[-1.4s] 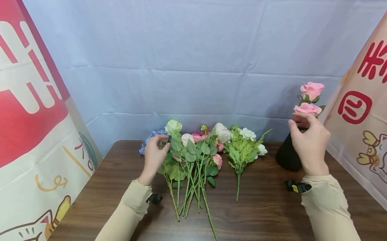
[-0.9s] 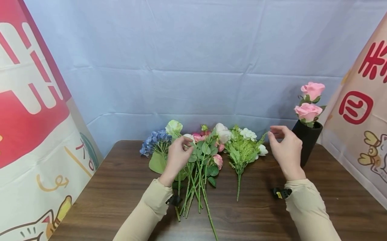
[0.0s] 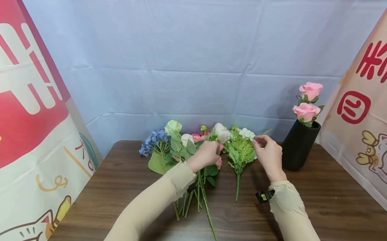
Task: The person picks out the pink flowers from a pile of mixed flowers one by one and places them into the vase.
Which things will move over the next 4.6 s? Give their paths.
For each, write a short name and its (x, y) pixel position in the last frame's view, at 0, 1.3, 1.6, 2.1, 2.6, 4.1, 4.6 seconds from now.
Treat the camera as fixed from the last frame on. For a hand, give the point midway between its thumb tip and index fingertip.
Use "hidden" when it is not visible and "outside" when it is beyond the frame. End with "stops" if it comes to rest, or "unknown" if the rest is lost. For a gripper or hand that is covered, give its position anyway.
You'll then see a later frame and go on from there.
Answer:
coral-pink peony stem with two blooms and a bud: (204, 142) (211, 153) (209, 150) (208, 147) (207, 146) (208, 135) (207, 138)
left hand: (221, 157) (216, 162) (215, 162) (214, 155) (207, 149) (202, 130) (201, 135)
right hand: (258, 139) (251, 137) (251, 137) (251, 137) (251, 137) (244, 140) (243, 139)

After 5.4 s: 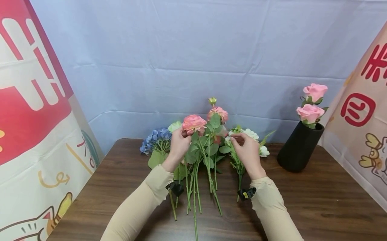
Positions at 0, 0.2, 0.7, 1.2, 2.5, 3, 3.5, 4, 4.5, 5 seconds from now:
coral-pink peony stem with two blooms and a bud: (208, 133) (206, 130) (206, 127) (205, 121) (212, 121) (225, 115) (244, 109) (267, 102) (292, 93) (316, 86)
left hand: (197, 131) (195, 129) (193, 127) (191, 123) (198, 128) (188, 132) (177, 139) (168, 143) (160, 146) (152, 148)
right hand: (235, 137) (232, 136) (221, 135) (215, 130) (219, 128) (230, 122) (249, 113) (270, 106) (292, 97) (315, 91)

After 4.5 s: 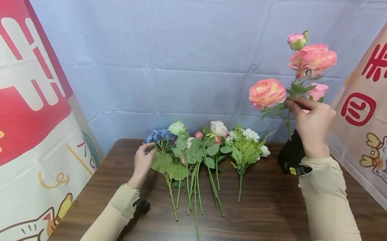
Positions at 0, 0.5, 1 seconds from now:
coral-pink peony stem with two blooms and a bud: (294, 93) (317, 86) (334, 79)
left hand: (160, 146) (153, 148) (143, 150)
right hand: (294, 96) (317, 90) (334, 83)

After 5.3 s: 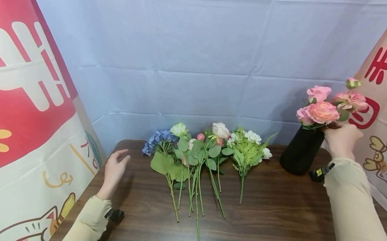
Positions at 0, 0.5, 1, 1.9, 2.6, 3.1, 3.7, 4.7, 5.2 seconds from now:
left hand: (133, 153) (142, 148) (157, 140) (180, 134) (200, 137) (209, 143) (209, 150) (205, 144) (205, 136)

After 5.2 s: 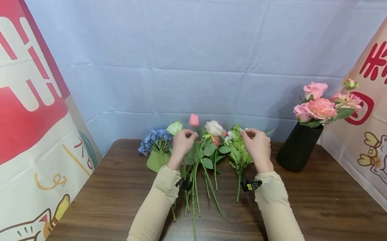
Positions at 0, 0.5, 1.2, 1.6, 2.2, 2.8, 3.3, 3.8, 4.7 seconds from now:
pink tulip: (197, 137) (197, 133) (200, 128) (200, 127) (202, 127) (205, 129) (205, 128) (210, 124) (241, 107)
left hand: (202, 134) (202, 129) (201, 123) (201, 122) (201, 121) (204, 123) (205, 122) (195, 126) (166, 135)
right hand: (246, 130) (245, 129) (237, 127) (229, 128) (219, 132) (217, 137) (218, 136) (223, 131) (249, 113)

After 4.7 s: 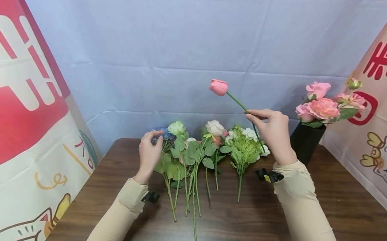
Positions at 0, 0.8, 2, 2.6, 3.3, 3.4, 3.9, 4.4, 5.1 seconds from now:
pink tulip: (242, 107) (279, 96) (333, 74) (350, 68) (354, 79) (355, 81) (355, 93) (355, 100) (360, 105)
left hand: (167, 135) (157, 137) (141, 144) (130, 146) (127, 147) stops
right hand: (251, 113) (284, 101) (340, 79) (351, 75) (351, 89) (352, 91) (354, 101) (353, 104) (359, 101)

